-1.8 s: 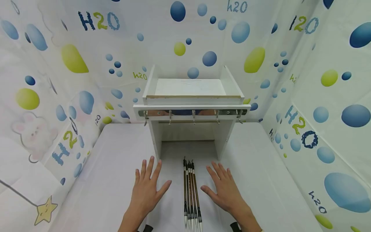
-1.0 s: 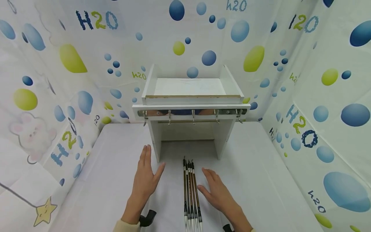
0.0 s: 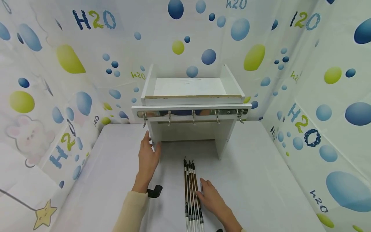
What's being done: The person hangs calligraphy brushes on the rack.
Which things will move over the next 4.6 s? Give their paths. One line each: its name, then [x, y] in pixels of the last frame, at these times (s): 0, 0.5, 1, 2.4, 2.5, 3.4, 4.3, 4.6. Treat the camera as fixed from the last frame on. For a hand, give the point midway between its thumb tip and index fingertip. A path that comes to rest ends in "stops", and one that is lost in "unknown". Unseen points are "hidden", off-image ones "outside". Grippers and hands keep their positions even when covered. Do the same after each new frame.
brown-handled calligraphy brush: [197, 195] [197, 194] [197, 193] [215, 171] [218, 170] [233, 161] stops
right hand: [194, 186] [193, 189] [193, 191] [210, 174] [212, 172] [227, 161] stops

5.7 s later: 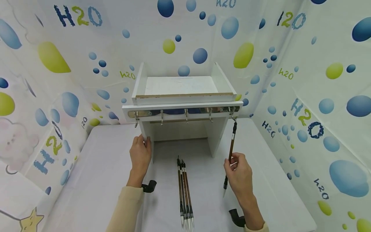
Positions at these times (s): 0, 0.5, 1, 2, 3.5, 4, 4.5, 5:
brown-handled calligraphy brush: [230, 159] [229, 158] [226, 150] [224, 143] stops
right hand: [224, 158] [223, 156] [220, 153] [217, 147] [186, 185] [184, 189] stops

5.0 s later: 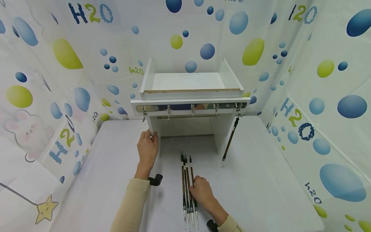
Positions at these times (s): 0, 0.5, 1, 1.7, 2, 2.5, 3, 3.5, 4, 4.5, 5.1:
brown-handled calligraphy brush: [194, 188] [196, 183] [200, 173] [207, 157] [212, 153] [214, 152] [214, 150] [213, 148] [212, 142] [212, 139] [212, 137]
right hand: [189, 185] [192, 181] [195, 171] [201, 160] [207, 156] [208, 155] [209, 154] [208, 151] [207, 147] [206, 143] [206, 142]

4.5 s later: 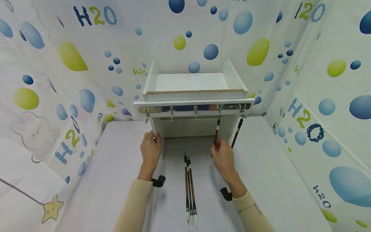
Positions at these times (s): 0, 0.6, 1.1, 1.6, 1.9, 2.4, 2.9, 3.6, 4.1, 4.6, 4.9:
brown-handled calligraphy brush: [192, 190] [192, 190] [192, 190] [192, 190] [192, 190] [192, 190] [192, 190] [192, 189] [195, 180] [197, 168] [197, 163]
right hand: [210, 144] [210, 144] [210, 146] [194, 166] [190, 177] [187, 182] [187, 183] [188, 183] [190, 174] [192, 165] [192, 162]

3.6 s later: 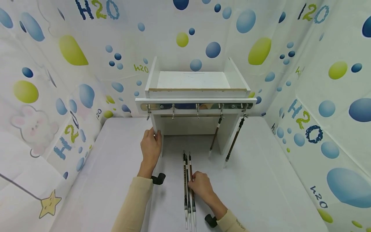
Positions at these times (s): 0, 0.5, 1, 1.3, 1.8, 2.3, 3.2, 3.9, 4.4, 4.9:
brown-handled calligraphy brush: [192, 187] [194, 179] [197, 166] [197, 161] [197, 156] [197, 152] [197, 148] [197, 141] stops
right hand: [187, 181] [190, 172] [192, 163] [193, 161] [192, 156] [192, 154] [192, 150] [192, 144] stops

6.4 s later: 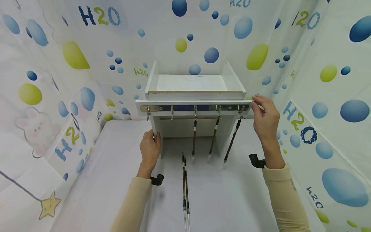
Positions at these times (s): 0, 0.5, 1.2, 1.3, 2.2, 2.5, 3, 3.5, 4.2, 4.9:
dark-handled calligraphy brush: [184, 188] [184, 188] [184, 188] [184, 188] [184, 187] [184, 186] [182, 184] [179, 172] [176, 159] [175, 157]
left hand: [153, 132] [153, 131] [167, 158] [171, 164] [179, 174] [179, 178] [178, 174] [176, 162] [172, 153] [170, 150]

